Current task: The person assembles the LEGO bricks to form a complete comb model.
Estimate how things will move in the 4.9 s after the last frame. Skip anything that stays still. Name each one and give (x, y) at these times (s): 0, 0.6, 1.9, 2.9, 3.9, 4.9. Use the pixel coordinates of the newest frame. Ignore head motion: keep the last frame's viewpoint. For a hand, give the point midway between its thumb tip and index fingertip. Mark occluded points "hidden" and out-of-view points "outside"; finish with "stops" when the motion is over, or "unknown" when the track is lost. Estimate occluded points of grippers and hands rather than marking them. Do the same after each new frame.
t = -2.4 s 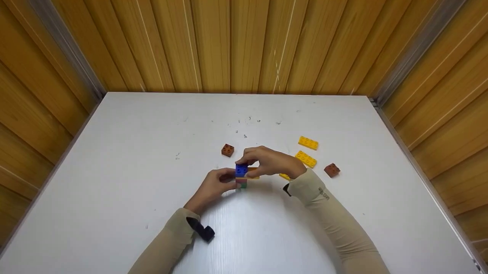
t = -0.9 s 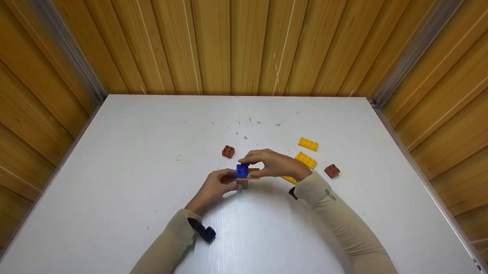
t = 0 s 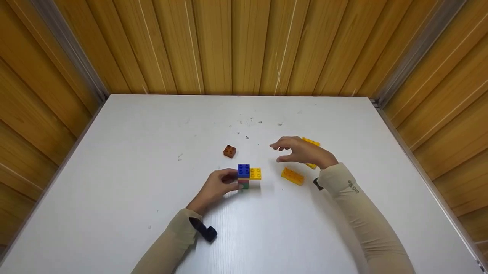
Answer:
flat yellow LEGO plate: (308, 161) (308, 161) (307, 160) (295, 158) (278, 157) (261, 160)
right hand: (278, 158) (296, 156) (306, 162) (296, 161) (278, 162) (262, 165)

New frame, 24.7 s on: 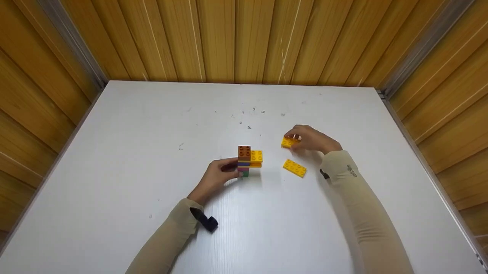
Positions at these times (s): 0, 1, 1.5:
flat yellow LEGO plate: (291, 144) (274, 140) (265, 140)
right hand: (292, 146) (274, 145) (265, 145)

